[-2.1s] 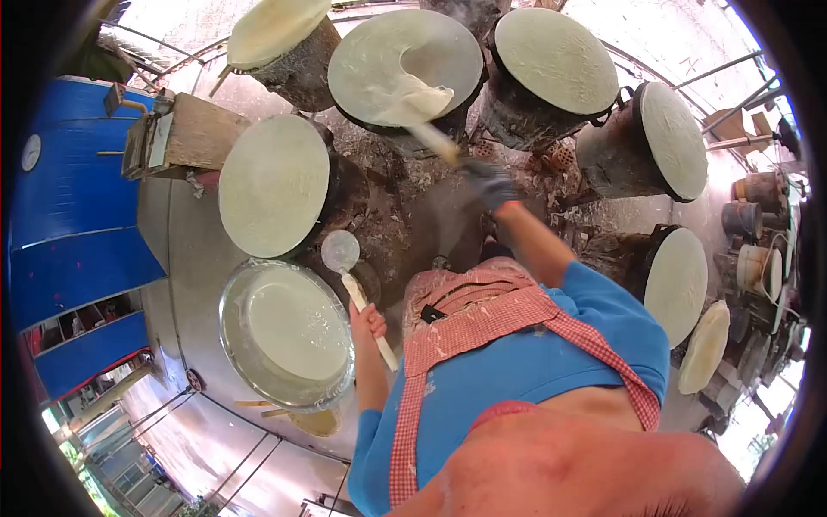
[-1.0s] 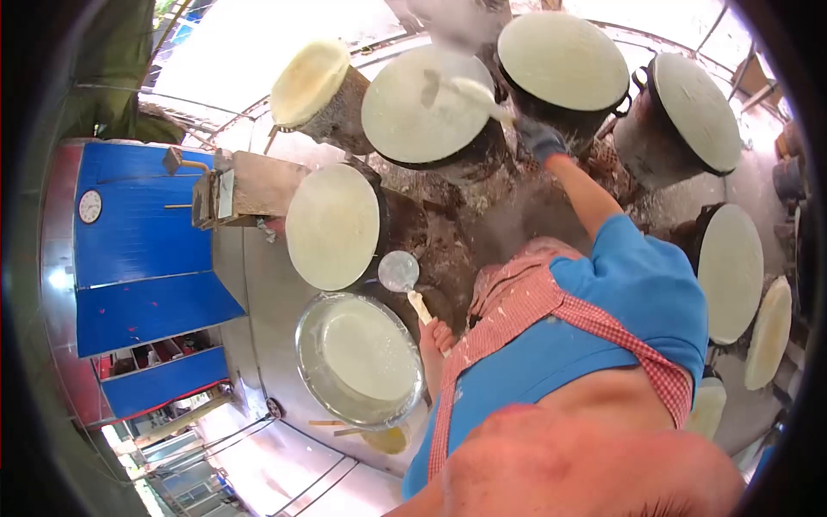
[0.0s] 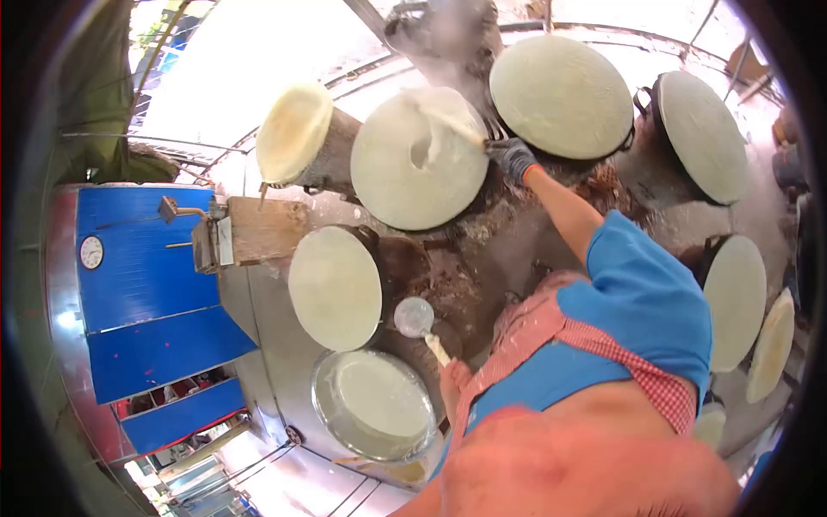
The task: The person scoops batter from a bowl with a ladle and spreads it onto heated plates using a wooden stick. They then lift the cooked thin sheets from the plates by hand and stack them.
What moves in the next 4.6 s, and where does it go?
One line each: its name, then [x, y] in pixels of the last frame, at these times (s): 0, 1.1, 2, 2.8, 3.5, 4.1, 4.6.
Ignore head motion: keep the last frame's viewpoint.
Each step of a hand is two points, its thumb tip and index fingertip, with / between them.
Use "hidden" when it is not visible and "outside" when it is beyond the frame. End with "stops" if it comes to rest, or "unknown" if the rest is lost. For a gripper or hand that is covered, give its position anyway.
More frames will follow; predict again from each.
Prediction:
metal ladle with pale handle: [430, 339] [382, 253] [492, 299] [658, 370] [685, 351] [676, 346] [595, 360]
long wooden spreading stick: [452, 124] [471, 155] [542, 247] [723, 396] [745, 406] [757, 412] [769, 278]
thin round cooked sheet: [709, 424] [709, 424] [709, 424] [682, 465] [778, 395] [772, 350] [772, 350]
left hand: [452, 358]/[451, 369] [395, 267]/[393, 279] [476, 313]/[495, 310] [643, 365]/[639, 376] [669, 358]/[658, 370] [665, 356]/[659, 369] [582, 372]/[593, 373]
right hand: [481, 153]/[482, 149] [513, 165]/[510, 155] [571, 311]/[584, 294] [688, 424]/[691, 428] unknown

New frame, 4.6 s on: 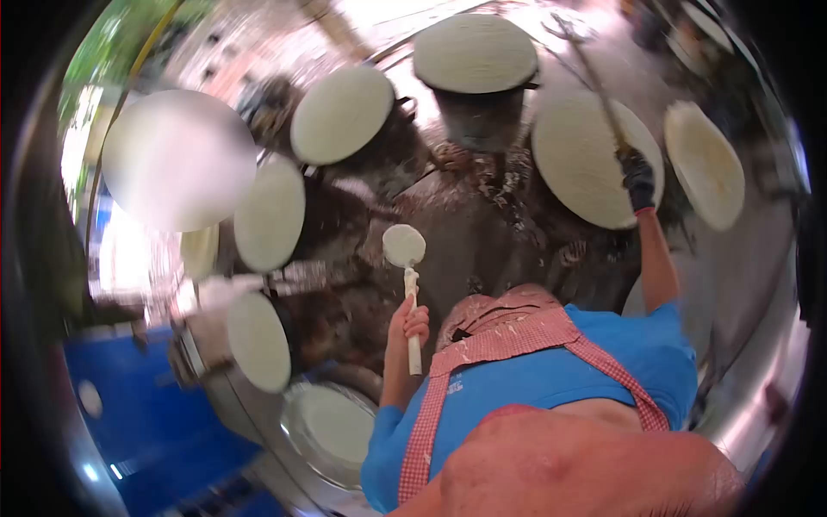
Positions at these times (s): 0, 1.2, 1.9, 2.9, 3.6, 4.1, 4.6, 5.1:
metal ladle with pale handle: [411, 280] [352, 456] [267, 499] [670, 350] [732, 298] [610, 305] [591, 290] [569, 302]
long wooden spreading stick: [598, 93] [355, 436] [284, 453] [666, 417] [683, 384] [670, 321] [688, 386] [685, 344]
left hand: [409, 298]/[414, 292] [353, 455]/[359, 461] [276, 506]/[281, 509] [647, 368]/[656, 357] [703, 313]/[728, 298] [572, 327]/[596, 301] [567, 328]/[576, 296] [553, 338]/[555, 313]
right hand: [618, 162]/[622, 159] [367, 430]/[368, 418] [325, 445]/[325, 435] [623, 461]/[636, 456] [652, 400]/[654, 394] [646, 365]/[651, 359] [668, 404]/[667, 399] [673, 382]/[668, 379]

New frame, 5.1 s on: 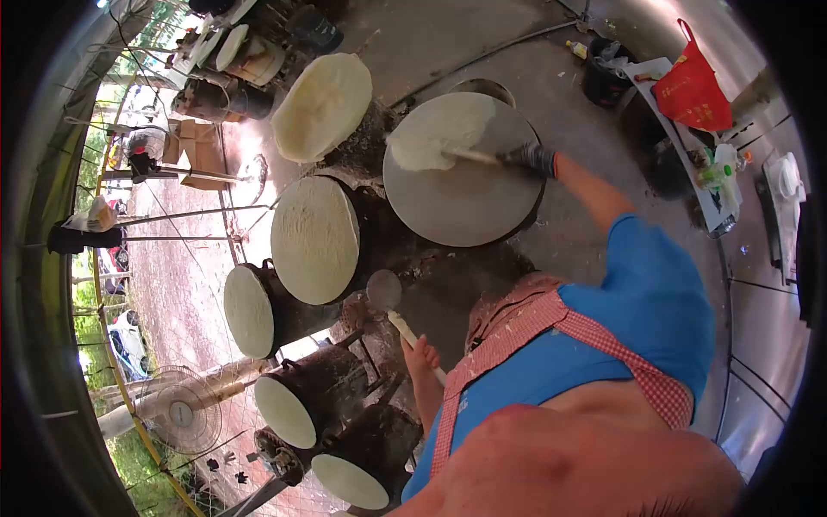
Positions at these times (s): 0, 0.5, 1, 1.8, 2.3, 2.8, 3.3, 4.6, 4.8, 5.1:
metal ladle with pale handle: [395, 319] [400, 331] [403, 347] [404, 371] [390, 373] [396, 391] [416, 374] [411, 360] [409, 354] [403, 338]
long wooden spreading stick: [465, 154] [459, 185] [475, 190] [502, 202] [464, 259] [515, 230] [517, 174] [505, 202] [502, 191] [493, 181]
left hand: [424, 338]/[408, 328] [429, 344]/[414, 338] [432, 356]/[419, 351] [430, 384]/[419, 379] [402, 392]/[402, 399] [412, 417]/[415, 427] [431, 396]/[428, 408] [423, 376]/[421, 388] [414, 372]/[413, 385] [409, 353]/[406, 366]
right hand: [511, 162]/[513, 165] [520, 167]/[517, 169] [520, 158]/[520, 163] [569, 171]/[571, 171] [513, 297]/[511, 281] [540, 272]/[540, 263] [547, 239]/[547, 230] [527, 228]/[528, 216] [536, 215]/[536, 205] [538, 194]/[541, 190]

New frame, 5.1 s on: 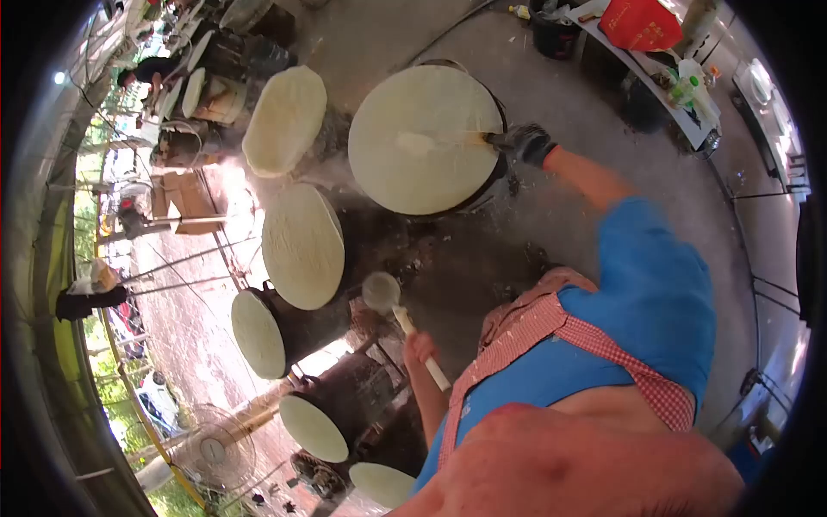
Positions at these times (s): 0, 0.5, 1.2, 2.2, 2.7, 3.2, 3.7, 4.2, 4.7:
metal ladle with pale handle: [401, 315] [402, 216] [371, 331] [374, 387] [369, 381] [347, 356] [322, 344] [345, 374] [417, 432]
long wooden spreading stick: [452, 140] [487, 155] [380, 217] [336, 322] [257, 293] [270, 165] [302, 56] [269, 172] [376, 301]
thin round cooked sheet: [302, 246] [302, 246] [302, 246] [298, 255] [279, 257] [241, 158] [284, 130] stops
left hand: [409, 330]/[410, 344] [426, 216]/[417, 216] [383, 343]/[385, 344] [382, 395]/[382, 394] [373, 390]/[380, 399] [356, 366]/[353, 362] [327, 355]/[330, 365] [353, 386]/[350, 375] [425, 429]/[420, 427]
right hand: [499, 139]/[503, 136] [539, 189]/[533, 177] [453, 231]/[444, 212] [338, 268]/[327, 270] [271, 247]/[270, 243] [233, 105]/[239, 102] [311, 82]/[321, 80] [303, 174]/[309, 166] [293, 220]/[292, 207]

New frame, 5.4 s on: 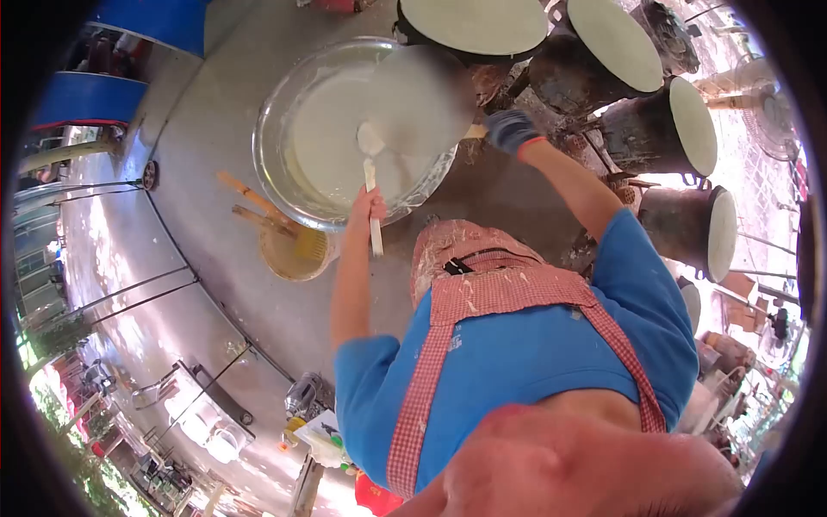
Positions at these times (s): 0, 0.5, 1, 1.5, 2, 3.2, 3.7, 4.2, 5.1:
metal ladle with pale handle: [370, 172] [358, 160] hidden [557, 14] [698, 283] [704, 283] [701, 274] [701, 269] [684, 239]
long wooden spreading stick: [468, 132] [429, 165] outside [582, 102] [647, 339] [673, 374] [678, 334] [669, 367] [685, 329]
left hand: [379, 193]/[375, 190] [361, 163]/[356, 177] [107, 61]/[116, 52] [526, 61]/[533, 73] [689, 278]/[687, 275] [695, 272]/[706, 281] [692, 258]/[701, 267] [691, 264]/[699, 262] [673, 243]/[681, 233]
right hand: [489, 142]/[487, 128] [476, 194]/[486, 188] [496, 24]/outside [597, 192]/[602, 189] [605, 380]/[602, 384] [672, 355]/[665, 357] [659, 347]/[654, 349] [657, 371]/[654, 368] [653, 367]/[661, 361]

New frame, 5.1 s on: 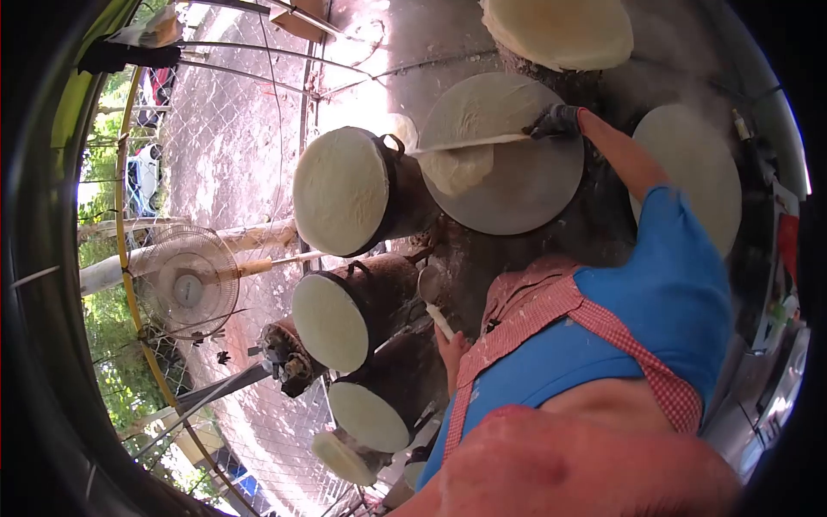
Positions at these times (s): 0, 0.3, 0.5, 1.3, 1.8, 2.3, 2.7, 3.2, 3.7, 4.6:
metal ladle with pale handle: [434, 311] [432, 320] [433, 323] [418, 331] [410, 357] [416, 360] [435, 341] [459, 328] [442, 330] [427, 263]
long wooden spreading stick: [472, 142] [491, 134] [479, 173] [594, 210] [542, 247] [486, 248] [517, 237] [580, 164] [566, 163] [554, 186]
left hand: [459, 334]/[436, 320] [459, 339]/[437, 327] [460, 342]/[436, 330] [434, 354]/[423, 338] [420, 385]/[418, 374] [428, 388]/[429, 397] [440, 372]/[436, 384] [465, 355]/[457, 367] [451, 352]/[445, 364] [432, 277]/[426, 292]
right hand: [557, 137]/[539, 133] [553, 133]/[541, 131] [549, 146]/[537, 147] [637, 285]/[630, 277] [543, 293]/[548, 280] [541, 280]/[543, 267] [568, 265]/[568, 255] [595, 205]/[598, 189] [584, 207]/[580, 194] [592, 224]/[592, 211]

